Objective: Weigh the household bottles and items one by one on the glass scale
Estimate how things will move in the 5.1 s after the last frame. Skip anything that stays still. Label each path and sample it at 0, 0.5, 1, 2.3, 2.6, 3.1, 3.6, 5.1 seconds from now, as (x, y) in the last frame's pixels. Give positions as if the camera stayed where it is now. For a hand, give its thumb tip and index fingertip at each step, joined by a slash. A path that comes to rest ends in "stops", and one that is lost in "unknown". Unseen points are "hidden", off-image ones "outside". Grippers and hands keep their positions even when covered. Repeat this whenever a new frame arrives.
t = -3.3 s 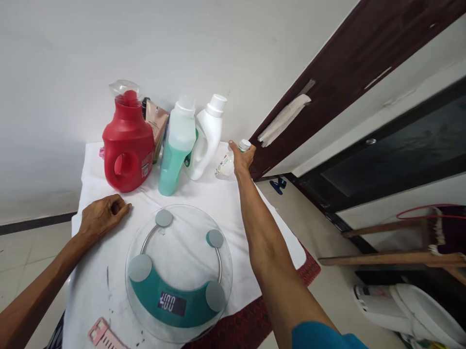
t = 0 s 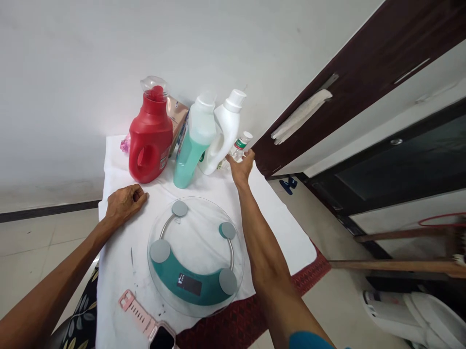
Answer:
large translucent jug of green detergent: (194, 142) (193, 142) hidden (242, 218) (242, 215) (310, 210) (352, 224) (351, 226)
left hand: (144, 195)/(136, 201) (143, 196)/(137, 201) (144, 197)/(139, 202) (142, 196)/(140, 198) (142, 195)/(137, 199) (144, 192)/(137, 197) (147, 191)/(137, 198) (153, 134)/(134, 150)
right hand: (226, 152)/(243, 147) (181, 136)/(190, 153) unknown

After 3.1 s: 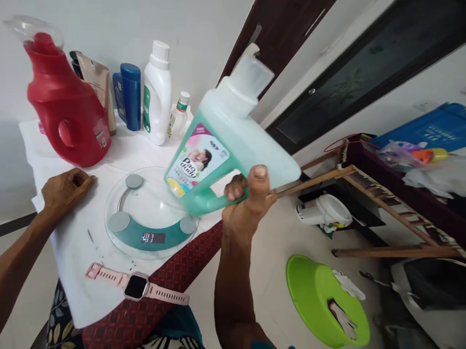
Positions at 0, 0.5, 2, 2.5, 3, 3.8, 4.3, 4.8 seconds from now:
large translucent jug of green detergent: (227, 147) (268, 156) stops
red detergent jug: (67, 107) (67, 107) (70, 111) (46, 112) (147, 158) (152, 158) (150, 161) (188, 134)
left hand: (92, 177)/(86, 184) (96, 175)/(88, 185) (71, 108)/(56, 131) (54, 135)/(8, 174) (152, 179)/(120, 201) (76, 202)/(80, 207) (159, 187)/(140, 193) (223, 136)/(164, 171)
right hand: (255, 163)/(243, 190) (284, 149)/(273, 163) (217, 205)/(220, 214) (218, 206)/(221, 214) stops

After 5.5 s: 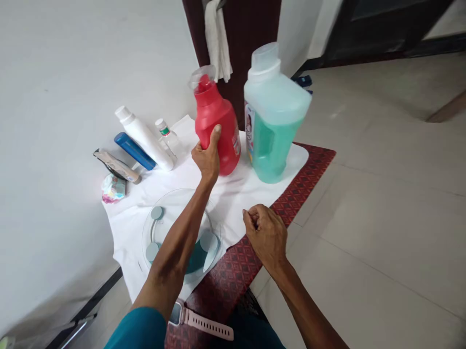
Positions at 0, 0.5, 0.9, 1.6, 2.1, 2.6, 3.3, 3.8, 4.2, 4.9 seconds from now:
white detergent bottle: (145, 139) (145, 139) (139, 145) (125, 160) (138, 202) (140, 200) (132, 191) (178, 132) (190, 118) (193, 123)
left hand: (214, 125)/(213, 148) (176, 138)/(172, 149) unknown

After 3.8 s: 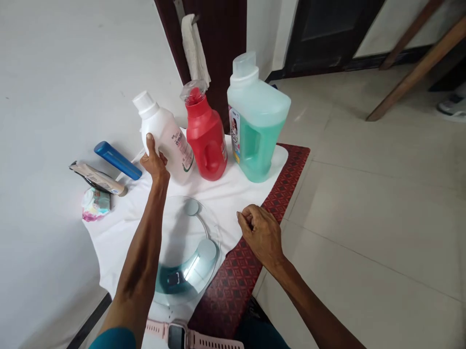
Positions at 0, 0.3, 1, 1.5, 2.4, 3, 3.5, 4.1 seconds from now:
small clear bottle with green label: (156, 146) (156, 146) (156, 144) (128, 167) (154, 238) (156, 234) (163, 179) (168, 141)
white detergent bottle: (166, 139) (176, 123) (181, 128) stops
left hand: (144, 133)/(152, 154) (164, 125)/(174, 142) (169, 149)/(154, 145) (146, 177)/(127, 173) (162, 252)/(147, 226) (171, 251)/(154, 229) unknown

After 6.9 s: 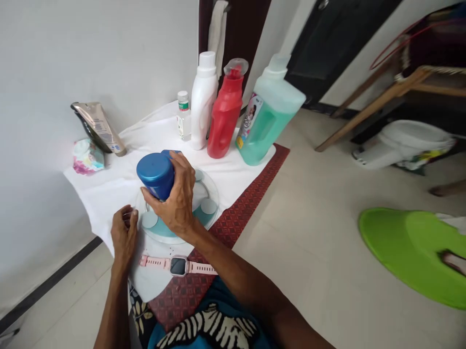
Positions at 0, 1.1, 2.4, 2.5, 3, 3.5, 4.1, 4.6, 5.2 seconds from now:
blue shampoo bottle: (157, 176) (240, 146) (244, 143) stops
colorful wet wipes pack: (88, 156) (88, 156) (89, 182) (110, 186) (179, 190) (173, 195) (171, 187) (165, 130) (174, 137)
left hand: (137, 210)/(133, 208) (136, 211)/(133, 209) (88, 189)/(72, 183) (106, 197)/(87, 186) (181, 206)/(163, 185) (127, 219)/(117, 212) (171, 195)/(150, 184) (164, 130)/(151, 128) (146, 127)/(118, 120)
right hand: (142, 187)/(162, 150) (220, 143)/(251, 126) (234, 187)/(242, 187) (235, 187)/(243, 187) (235, 187)/(242, 189) (241, 187)/(243, 190) (244, 184)/(244, 187) (243, 183)/(243, 188) (238, 187)/(242, 191)

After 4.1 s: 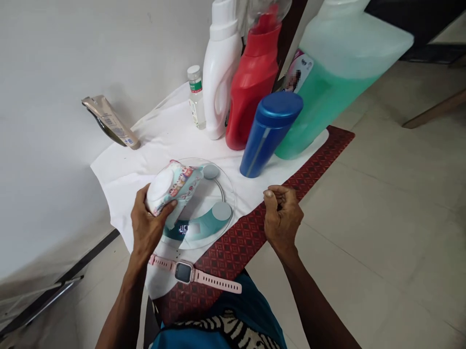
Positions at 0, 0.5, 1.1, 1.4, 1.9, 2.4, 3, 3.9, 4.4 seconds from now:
colorful wet wipes pack: (173, 190) (172, 120) (182, 129) stops
beige squeeze tube: (112, 121) (112, 121) (112, 121) (110, 121) (113, 116) (174, 158) (174, 155) (216, 110) (216, 115)
left hand: (174, 199)/(154, 184) (172, 120)/(159, 119) (152, 119)/(122, 115) (125, 121)/(102, 117) (135, 122)/(101, 108) (199, 181)/(168, 147) (130, 185)/(123, 170) (231, 128)/(210, 115) (171, 127)/(141, 108)

